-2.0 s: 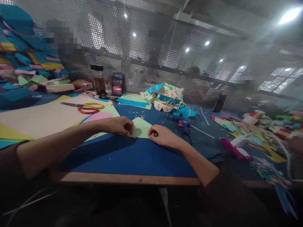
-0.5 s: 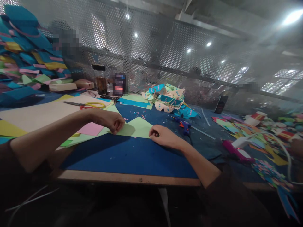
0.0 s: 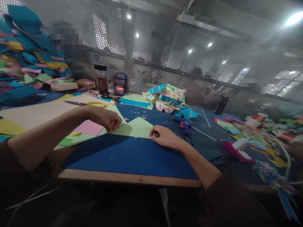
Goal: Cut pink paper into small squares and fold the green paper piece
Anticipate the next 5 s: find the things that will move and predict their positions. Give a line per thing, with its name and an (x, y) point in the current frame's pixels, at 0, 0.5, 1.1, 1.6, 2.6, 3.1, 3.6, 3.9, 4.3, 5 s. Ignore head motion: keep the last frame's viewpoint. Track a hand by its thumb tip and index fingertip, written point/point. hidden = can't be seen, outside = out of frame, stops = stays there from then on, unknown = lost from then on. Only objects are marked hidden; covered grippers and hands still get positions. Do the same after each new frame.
light green paper triangle: (138, 129) (138, 128) (139, 129) (139, 129) (139, 128) (140, 128) (140, 130) (142, 129) stops
left hand: (109, 132)/(113, 131) (108, 132)/(113, 130) (109, 132)/(113, 130) (108, 132)/(113, 131) (109, 131)/(114, 130) (109, 131)/(114, 131) (128, 129)/(128, 129) (137, 136)/(135, 134) (137, 135)/(136, 135) (140, 136)/(139, 136)
right hand: (154, 138)/(151, 138) (147, 137)/(151, 137) (155, 138)/(153, 137) (163, 139)/(158, 137) (173, 141)/(161, 137) (161, 134)/(158, 133) (151, 139)/(154, 139) (152, 135)/(155, 136) stops

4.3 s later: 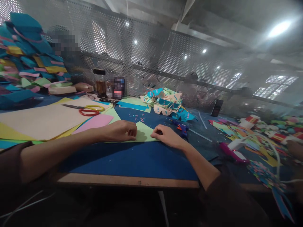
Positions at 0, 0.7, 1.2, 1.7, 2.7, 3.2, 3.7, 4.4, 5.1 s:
light green paper triangle: (142, 132) (143, 131) (142, 130) (143, 130) (145, 123) (144, 129) stops
left hand: (135, 138)/(134, 138) (138, 138)/(137, 138) (136, 136)/(136, 138) (136, 136)/(136, 138) (135, 123)/(136, 125) (132, 133)/(132, 135) stops
right hand: (151, 135)/(154, 137) (151, 137)/(152, 139) (149, 138)/(151, 138) (150, 138)/(152, 138) (155, 127)/(156, 127) (152, 138)/(153, 139) (152, 138)/(153, 139) (152, 137)/(155, 139) (152, 137)/(156, 139)

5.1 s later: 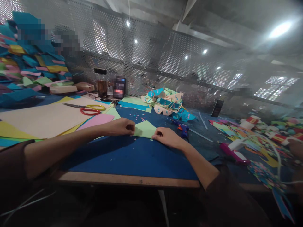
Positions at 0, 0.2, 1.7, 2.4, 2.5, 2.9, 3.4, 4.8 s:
left hand: (132, 133)/(132, 135) (131, 133)/(131, 134) (121, 132)/(120, 132) (122, 133)/(122, 133) (132, 135)/(131, 135) (140, 135)/(136, 135) (140, 134)/(134, 135) (137, 135)/(144, 138)

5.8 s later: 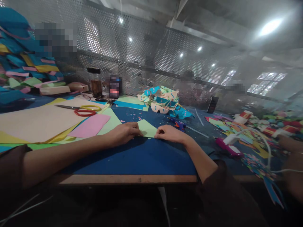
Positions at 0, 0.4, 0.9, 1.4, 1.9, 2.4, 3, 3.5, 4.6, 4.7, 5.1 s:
left hand: (135, 134)/(142, 137) (136, 134)/(142, 137) (135, 134)/(142, 137) (136, 133)/(142, 137) (136, 133)/(143, 137) (135, 134)/(143, 136) (136, 133)/(141, 137) (136, 133)/(141, 136) (127, 133)/(129, 134) (126, 133)/(128, 134) (123, 133)/(125, 134)
right hand: (155, 137)/(158, 138) (157, 138)/(160, 139) (162, 138)/(163, 139) (166, 138)/(166, 139) (170, 138)/(167, 138) (173, 136)/(167, 137) (147, 135)/(149, 136) stops

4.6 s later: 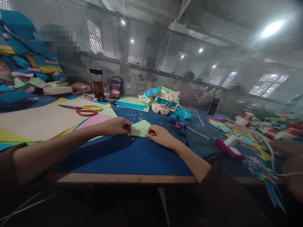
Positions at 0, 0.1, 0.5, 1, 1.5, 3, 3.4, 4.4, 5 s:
left hand: (128, 134)/(130, 135) (127, 133)/(129, 135) (123, 133)/(126, 134) (118, 132)/(121, 134) (115, 132)/(118, 133) (133, 132)/(135, 134) (134, 133)/(138, 132) (137, 131)/(138, 133) (135, 131)/(135, 134)

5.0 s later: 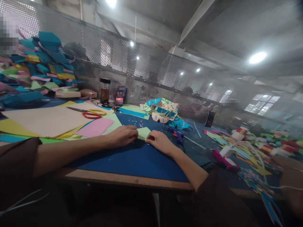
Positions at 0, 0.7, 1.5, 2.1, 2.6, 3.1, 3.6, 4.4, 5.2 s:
left hand: (135, 136)/(135, 139) (134, 136)/(134, 138) (135, 137)/(133, 138) (136, 137)/(132, 138) (136, 138)/(132, 138) (136, 137)/(132, 138) (137, 137)/(130, 137) (135, 137)/(129, 136) (128, 136)/(122, 135)
right hand: (146, 142)/(147, 142) (148, 142)/(150, 143) (148, 142)/(150, 143) (148, 142)/(151, 143) (148, 142)/(151, 143) (148, 141)/(151, 143) (148, 141)/(152, 143) (150, 141)/(154, 143) (153, 144)/(156, 145)

